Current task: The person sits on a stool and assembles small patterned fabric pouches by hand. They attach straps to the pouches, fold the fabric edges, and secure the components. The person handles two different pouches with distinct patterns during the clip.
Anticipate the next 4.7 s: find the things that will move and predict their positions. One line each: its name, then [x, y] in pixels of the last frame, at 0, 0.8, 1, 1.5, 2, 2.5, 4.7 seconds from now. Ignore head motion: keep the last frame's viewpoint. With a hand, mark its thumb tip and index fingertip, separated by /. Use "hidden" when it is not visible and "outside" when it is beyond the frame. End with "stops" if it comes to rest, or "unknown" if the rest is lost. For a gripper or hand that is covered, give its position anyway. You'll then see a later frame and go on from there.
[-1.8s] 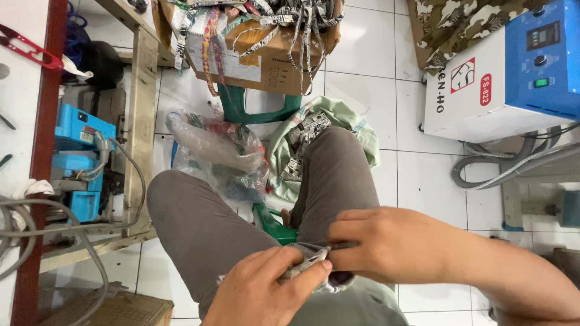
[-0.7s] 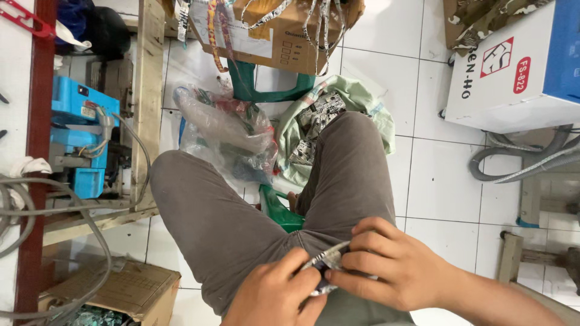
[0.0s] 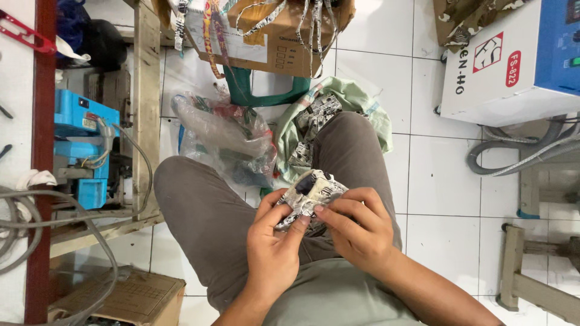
black and white patterned pouch: [311, 196] [316, 181] [320, 178] [319, 165] [337, 142] [347, 153] outside
light green sack of pouches: [328, 120] [328, 120] [328, 120] [328, 120] [328, 120] [328, 120] [357, 114]
left hand: [305, 217]/[305, 202] [301, 204]/[300, 194] [298, 199]/[298, 191] [291, 191]/[297, 188] [295, 179]/[305, 170] [308, 181]/[317, 179] unknown
right hand: [326, 214]/[321, 207] [315, 206]/[314, 194] [308, 204]/[310, 195] [312, 199]/[310, 189] [324, 176]/[322, 171] [328, 206]/[327, 189] [372, 155]/[380, 153]

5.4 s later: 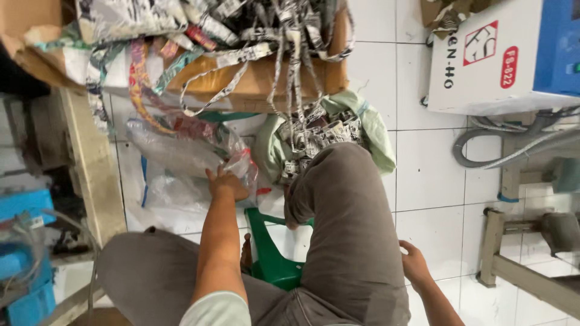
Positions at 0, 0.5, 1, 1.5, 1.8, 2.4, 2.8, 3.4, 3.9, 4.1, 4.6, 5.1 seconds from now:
teal patterned pouch: hidden hidden hidden hidden hidden hidden [231, 256] [219, 266] [208, 281] [213, 286] [190, 317] [220, 296]
teal patterned strap: hidden hidden hidden hidden hidden hidden hidden hidden hidden hidden [161, 156] [204, 203]
clear plastic bag: [192, 165] [198, 171] [230, 208] [240, 268] [278, 277] [240, 278] [183, 312] outside stops
orange and purple patterned strap: [145, 95] [145, 95] [145, 95] [145, 95] [145, 95] [145, 95] [145, 95] [145, 95] [146, 121] [154, 144] [170, 127] [202, 161]
left hand: [244, 194]/[235, 183] [246, 202]/[248, 192] [264, 308]/[275, 291] outside outside [211, 286]/[214, 271] [178, 267]/[172, 253] [215, 264]/[215, 252] [187, 271]/[191, 250] [181, 268]/[197, 251] [174, 280]/[195, 273] [189, 241]/[206, 224]
right hand: [393, 246]/[394, 239] [307, 202]/[301, 189] [274, 197]/[264, 191] [256, 240]/[245, 237] [279, 238]/[270, 234] [286, 234]/[275, 230] [290, 256]/[288, 219] [173, 108]/[160, 90] [148, 107]/[139, 88] [125, 101]/[111, 84] [172, 194]/[156, 192] [217, 264]/[208, 261]

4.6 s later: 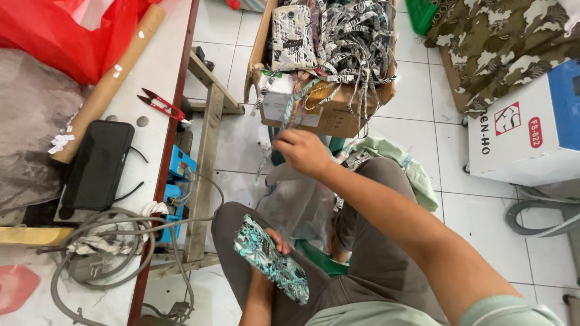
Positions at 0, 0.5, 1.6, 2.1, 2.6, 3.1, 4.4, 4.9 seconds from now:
teal patterned pouch: [271, 260] [297, 243] [331, 275] [329, 255] [332, 265] [332, 265] [153, 303] outside
teal patterned strap: [285, 122] [301, 160] [330, 174] [327, 188] [341, 185] [327, 183] [253, 214] [211, 276]
orange and purple patterned strap: [295, 104] [310, 125] [321, 132] [317, 133] [323, 128] [313, 134] [289, 107] [289, 107]
left hand: [258, 236]/[275, 231] [278, 201]/[288, 196] [335, 244]/[330, 237] [329, 219]/[329, 220] [333, 239]/[329, 233] [337, 235]/[330, 215] [98, 258]/[132, 239] [104, 320]/[122, 323]
right hand: [283, 150]/[277, 145] [301, 210]/[297, 203] [324, 200]/[326, 209] [328, 245]/[324, 243] [339, 181]/[337, 189] [327, 240]/[325, 238] [336, 197]/[334, 197] [304, 165]/[301, 173]

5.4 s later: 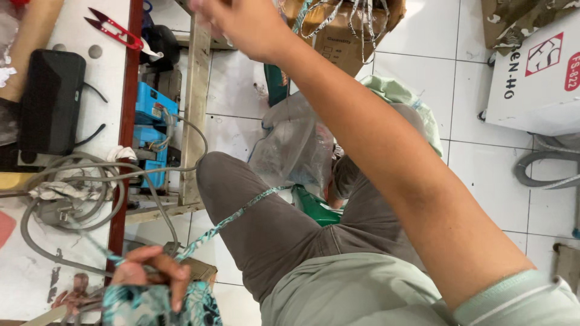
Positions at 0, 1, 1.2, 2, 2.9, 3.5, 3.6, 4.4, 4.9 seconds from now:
teal patterned pouch: [163, 306] [333, 272] [325, 277] [345, 283] [292, 188] [276, 181] [279, 190] [305, 226] [308, 225]
teal patterned strap: [222, 225] [323, 184] [323, 197] [335, 209] [361, 176] [307, 211] [318, 216] [324, 156] [320, 155]
left hand: [132, 271]/[156, 250] [327, 216]/[326, 205] [316, 217]/[308, 195] [326, 215]/[326, 211] [252, 156]/[260, 158] [237, 166]/[250, 157] [204, 170]/[206, 154] [342, 214]/[330, 210] [345, 211]/[329, 196]

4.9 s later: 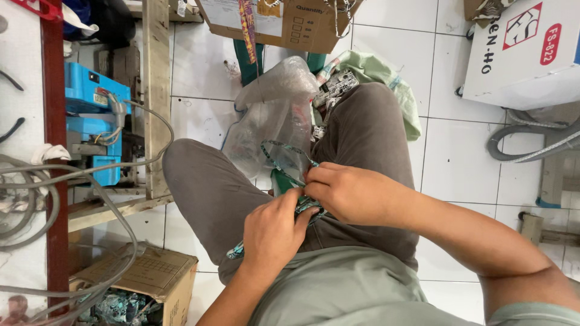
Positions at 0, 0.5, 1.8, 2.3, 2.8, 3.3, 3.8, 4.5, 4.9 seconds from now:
teal patterned pouch: [281, 222] [299, 216] [296, 226] [296, 226] [292, 221] [329, 199] [341, 187] [339, 173] [339, 177]
teal patterned strap: [286, 150] [264, 166] [285, 175] [288, 176] [289, 176] [311, 168] [316, 159] [330, 147] [327, 153]
left hand: [316, 208]/[299, 193] [294, 201]/[288, 168] [298, 222]/[289, 203] [296, 224]/[290, 203] [283, 228]/[281, 213] [299, 230]/[294, 221] [307, 219]/[304, 217] [309, 215]/[305, 216] [310, 216]/[309, 211]
right hand: [322, 205]/[310, 193] [312, 193]/[307, 193] [310, 209]/[304, 203] [304, 219]/[306, 207] [300, 225]/[304, 213] [319, 213]/[326, 216] [324, 221]/[334, 216] [318, 222]/[331, 221] [327, 227]/[326, 217]

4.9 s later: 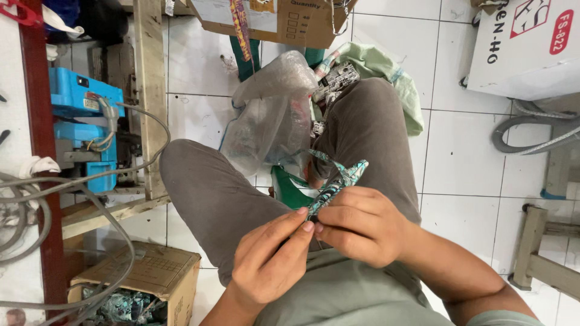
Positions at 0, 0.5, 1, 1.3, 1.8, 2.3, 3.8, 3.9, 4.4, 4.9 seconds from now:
teal patterned pouch: [335, 188] [284, 174] [259, 152] [297, 166] [283, 223] [220, 239] [208, 225] stops
teal patterned strap: [324, 158] [311, 192] [322, 185] [344, 192] [349, 158] [337, 156] [398, 77] [398, 81] [427, 83] [400, 119]
left hand: [307, 223]/[305, 219] [288, 202]/[274, 199] [288, 184]/[283, 170] [317, 215]/[311, 181] [301, 222]/[298, 202] [217, 217]/[210, 202] [471, 147]/[465, 165] [470, 154]/[453, 156] [365, 215]/[361, 212] [230, 263]/[232, 254]
right hand: [325, 235]/[324, 225] [321, 227]/[317, 214] [316, 221]/[302, 205] [350, 191]/[331, 182] [349, 192]/[349, 189] [414, 123]/[418, 124] [474, 94]/[488, 102] [484, 90]/[502, 99] [531, 62]/[548, 78] [521, 69]/[536, 74]

